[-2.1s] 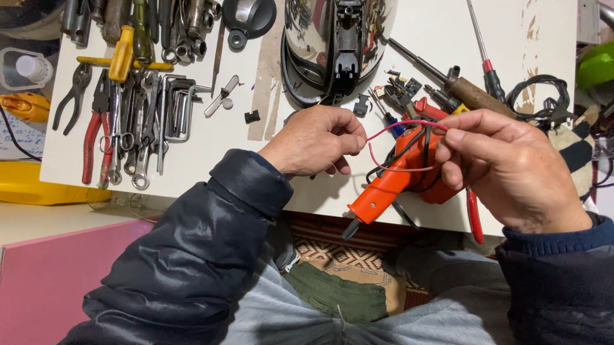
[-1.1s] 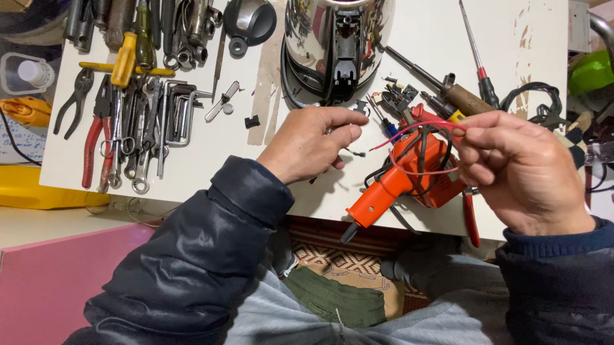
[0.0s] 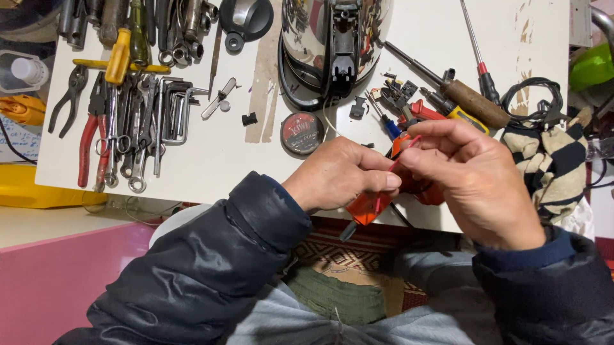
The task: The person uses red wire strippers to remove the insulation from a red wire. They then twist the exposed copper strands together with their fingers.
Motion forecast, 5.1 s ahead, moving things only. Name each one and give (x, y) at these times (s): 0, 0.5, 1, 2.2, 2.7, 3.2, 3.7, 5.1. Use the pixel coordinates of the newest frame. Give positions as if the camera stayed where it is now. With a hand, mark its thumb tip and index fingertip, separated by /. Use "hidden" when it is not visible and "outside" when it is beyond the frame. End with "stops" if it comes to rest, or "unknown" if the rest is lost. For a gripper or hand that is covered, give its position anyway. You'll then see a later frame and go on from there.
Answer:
short red wire: (401, 161) (407, 169) (407, 165) (412, 160) (417, 159) (422, 152) (416, 163) (426, 164)
left hand: (397, 183)/(401, 188) (398, 195)/(411, 190) (404, 192)/(414, 184) (407, 193)/(411, 181) (409, 190)/(410, 184) (412, 183)/(417, 183) (410, 190)/(398, 207) (411, 206)/(406, 224)
right hand: (407, 154)/(408, 132) (411, 154)/(411, 133) (416, 144)/(417, 120) (414, 145)/(418, 150) (431, 134)/(417, 145) (439, 134)/(439, 147) (413, 143)/(416, 146) (447, 156)/(444, 147)

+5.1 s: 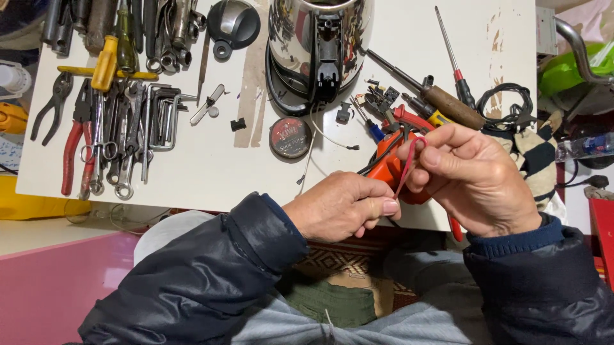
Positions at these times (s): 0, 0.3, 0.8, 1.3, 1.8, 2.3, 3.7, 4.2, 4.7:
short red wire: (409, 165) (411, 169) (406, 172) (399, 179) (392, 175) (399, 163) (405, 172) (400, 174) (413, 170)
left hand: (396, 206)/(392, 223) (398, 208)/(394, 224) (391, 208)/(384, 220) (401, 191)/(383, 202) (397, 184)/(405, 172) (397, 170)/(407, 181) (400, 188)/(418, 196) (396, 189)/(414, 192) (399, 190)/(416, 190)
right hand: (427, 157)/(425, 148) (426, 154)/(412, 134) (415, 156)/(414, 141) (407, 158)/(407, 147) (398, 155)/(403, 148) (412, 155)/(406, 154) (419, 150)/(412, 145) (416, 146)/(409, 139) (432, 144)/(441, 146)

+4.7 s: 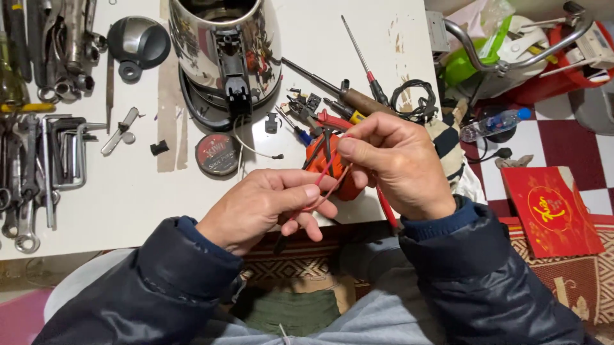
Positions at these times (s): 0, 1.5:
right hand: (339, 144)/(348, 145) (346, 138)/(339, 130)

